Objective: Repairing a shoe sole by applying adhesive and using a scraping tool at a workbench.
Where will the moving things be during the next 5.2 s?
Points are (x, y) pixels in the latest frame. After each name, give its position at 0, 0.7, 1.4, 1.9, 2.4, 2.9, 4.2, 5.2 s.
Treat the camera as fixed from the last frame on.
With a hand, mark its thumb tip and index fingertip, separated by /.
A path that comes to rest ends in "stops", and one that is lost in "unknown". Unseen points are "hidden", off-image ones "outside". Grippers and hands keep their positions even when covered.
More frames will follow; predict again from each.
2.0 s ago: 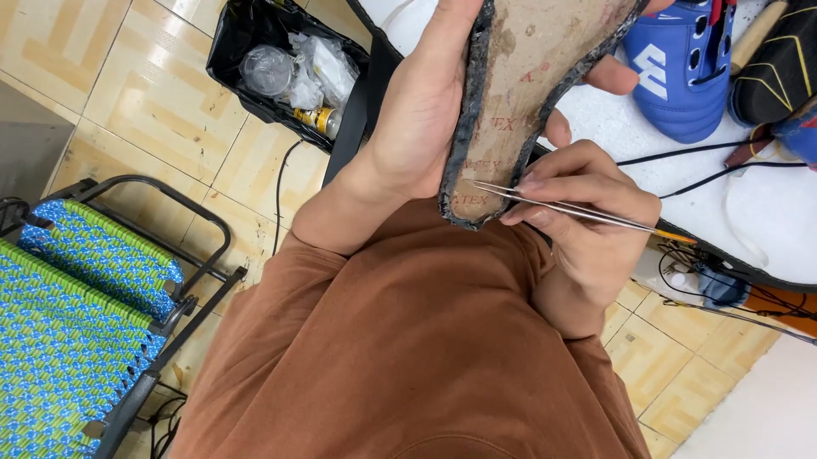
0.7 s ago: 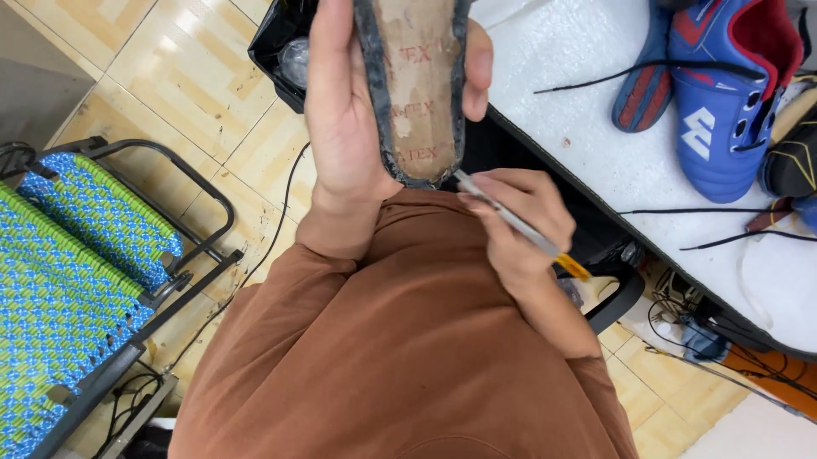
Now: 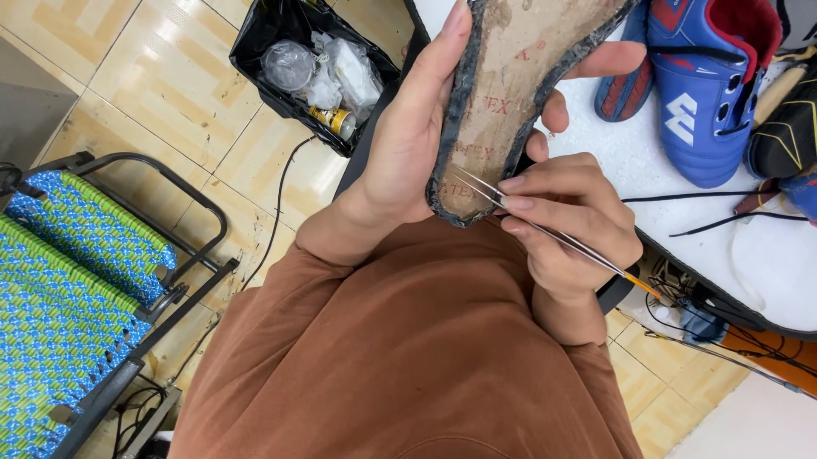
shoe insole, glossy black with tan underside: (513, 70) (533, 70) (527, 71) (528, 68) (519, 66) (507, 61) (481, 41) (482, 46)
metal tweezers with orange end: (559, 235) (573, 228) (570, 227) (571, 220) (568, 197) (570, 214) (557, 199) (532, 199)
left hand: (463, 10)/(605, 55) (483, 16)/(604, 52) (479, 11)/(616, 55) (483, 12)/(607, 51) (476, 11)/(599, 36) (456, 9)/(582, 28) outside/(551, 1) outside/(555, 8)
right hand: (512, 216)/(515, 205) (522, 205)/(524, 203) (517, 209)/(526, 201) (518, 199)/(520, 197) (514, 185)/(520, 183) (526, 215)/(524, 209) (518, 198)/(515, 192) (476, 182)/(477, 185)

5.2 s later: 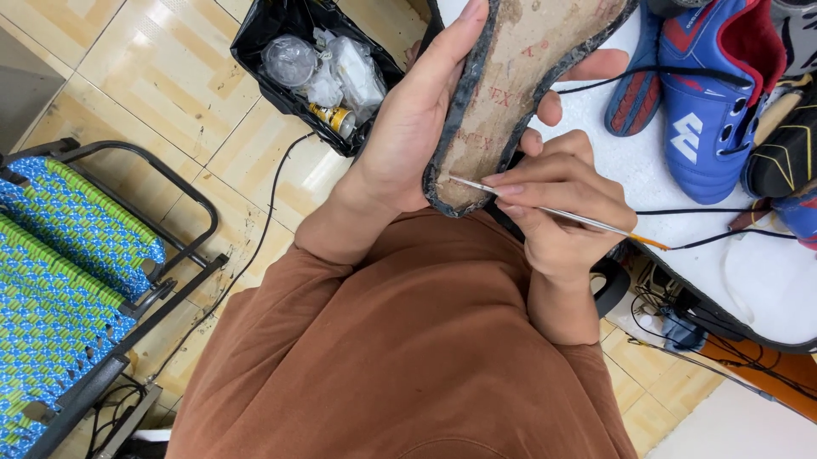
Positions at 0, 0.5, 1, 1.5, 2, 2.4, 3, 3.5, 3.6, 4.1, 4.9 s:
shoe insole, glossy black with tan underside: (518, 61) (488, 50) (197, 29) (490, 47) (494, 46) (494, 43) (488, 42) (494, 42) (495, 43) (489, 42) (498, 52)
metal tweezers with orange end: (557, 213) (570, 236) (497, 165) (535, 227) (529, 216) (534, 182) (525, 201) (525, 206) (529, 203) (524, 201) (535, 196)
left hand: (479, 11)/(590, 28) outside (83, 13)/outside outside/(557, 15) outside/(564, 9) outside/(561, 5) outside outside/(561, 13) outside/(561, 11) outside/(557, 4) outside/(567, 41)
right hand: (502, 193)/(501, 196) (530, 228)/(530, 224) (451, 142)/(462, 127) (488, 215)/(499, 211) (481, 190)/(484, 198) (492, 173)/(502, 172) (479, 197)/(488, 178) (479, 184)/(483, 189) (483, 180)/(484, 187) (475, 188)/(485, 179) (491, 191)/(495, 191)

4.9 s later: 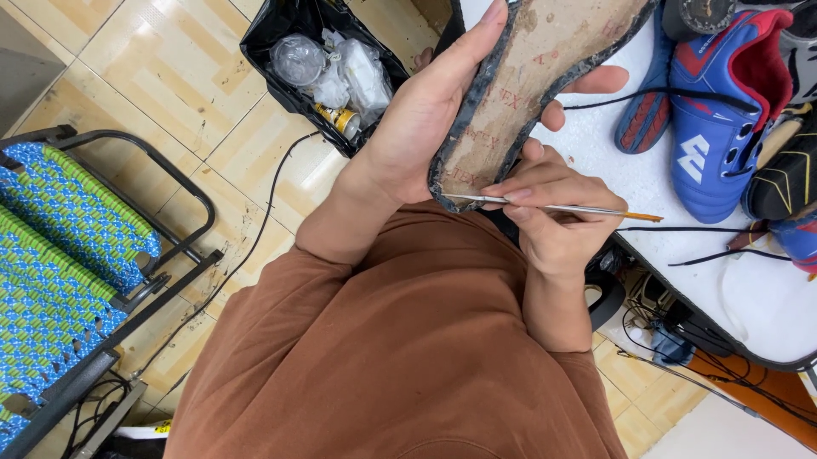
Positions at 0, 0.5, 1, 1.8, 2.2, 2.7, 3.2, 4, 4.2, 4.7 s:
shoe insole, glossy black with tan underside: (531, 66) (523, 63) (526, 69) outside (618, 36) (663, 78) (675, 47) (714, 247) (707, 295) (739, 238)
metal tweezers with orange end: (555, 208) (547, 214) (553, 203) (507, 188) (638, 312) (671, 315) (733, 266) (706, 284) (708, 288) (715, 300)
left hand: (498, 13)/(599, 59) (486, 6)/(584, 43) (492, 14)/(595, 56) outside (597, 27)/(639, 11) (649, 74)/(681, 51) (648, 61)/(687, 29) (673, 217)/(694, 215) (674, 222)/(666, 216) (716, 214)/(748, 166)
right hand: (513, 201)/(515, 201) (494, 203)/(506, 195) (506, 186)/(511, 190) (475, 186)/(486, 164) (582, 268)/(641, 264) (653, 287)/(658, 280) (722, 261)/(671, 277) (662, 248)/(663, 282) (690, 282)/(701, 297) (770, 315)/(773, 321)

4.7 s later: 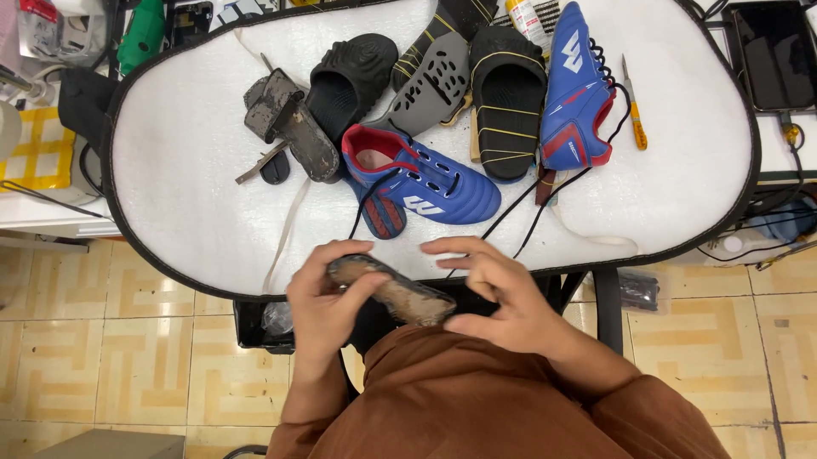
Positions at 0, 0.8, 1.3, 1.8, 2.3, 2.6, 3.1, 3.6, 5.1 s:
shoe insole, glossy black with tan underside: (393, 291) (413, 293) (410, 302) (403, 290) (406, 342) (418, 277) (402, 285) (377, 283) (324, 245)
metal tweezers with orange end: (491, 299) (480, 326) (478, 370) (474, 355) (447, 299) (473, 283) (477, 307) (464, 301) (479, 267)
left hand: (391, 277)/(365, 247) (394, 268)/(409, 269) (403, 269)/(424, 287) (395, 251)/(411, 271) (335, 321)/(376, 304) (393, 279)/(379, 237) (386, 284)/(374, 261) (339, 274)/(318, 265) (377, 261)/(363, 238)
right hand: (442, 325)/(493, 302) (420, 301)/(470, 321) (422, 315)/(465, 334) (416, 302)/(463, 327) (423, 365)/(454, 319) (415, 297)/(470, 296) (408, 280)/(461, 313) (406, 284)/(459, 311) (405, 269)/(463, 300)

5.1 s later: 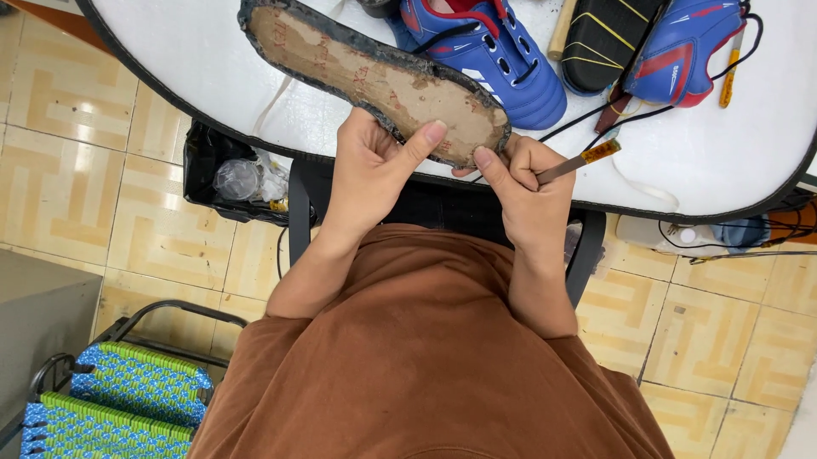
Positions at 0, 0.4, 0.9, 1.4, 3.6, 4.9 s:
shoe insole, glossy black with tan underside: (377, 83) (384, 172) (455, 168) (488, 128) (490, 182) (484, 178)
metal tweezers with orange end: (568, 166) (576, 150) (569, 143) hidden hidden hidden
small knife with orange handle: (733, 61) (733, 61) (733, 61) (733, 61) hidden (499, 189)
left hand: (430, 128)/(416, 95) (453, 148)/(450, 136) (455, 160)/(482, 161) (504, 196)/(475, 75) (485, 186)/(476, 184) (459, 192)/(467, 171)
right hand: (473, 145)/(528, 200) (492, 133)/(526, 185) (522, 147)/(507, 143) (504, 151)/(509, 139) outside (507, 206)/(488, 224)

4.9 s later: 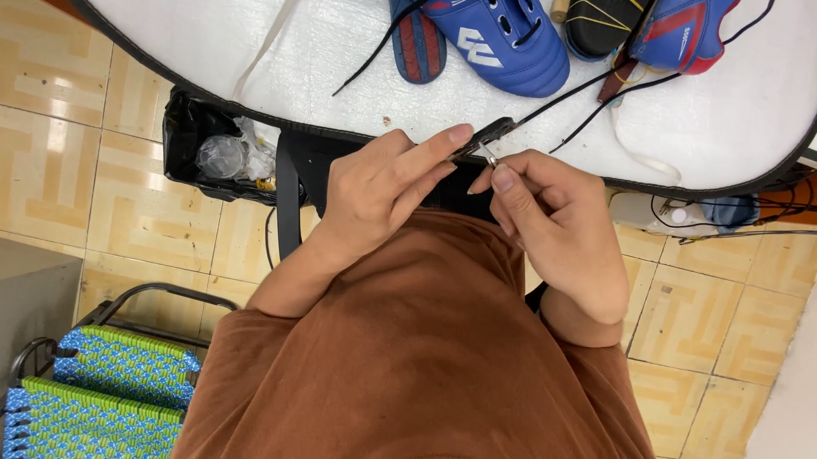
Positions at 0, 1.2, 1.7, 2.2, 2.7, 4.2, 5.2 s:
shoe insole, glossy black with tan underside: (475, 140) (436, 128) (427, 128) (440, 130) (437, 129) (457, 179) (419, 166)
small knife with orange handle: (492, 159) (432, 125) (421, 123) (418, 131) (415, 122) hidden hidden
left hand: (448, 158)/(457, 132) (417, 137)/(427, 119) (411, 140)/(413, 118) (423, 144)/(424, 126) (431, 127)/(429, 110) (449, 220)/(489, 223) (472, 220)/(486, 238)
right hand: (500, 170)/(479, 191) (509, 158)/(499, 154) (488, 148)/(479, 147) (491, 152)/(473, 172) (482, 135)/(491, 106) (496, 196)/(488, 209) (496, 202)/(490, 221)

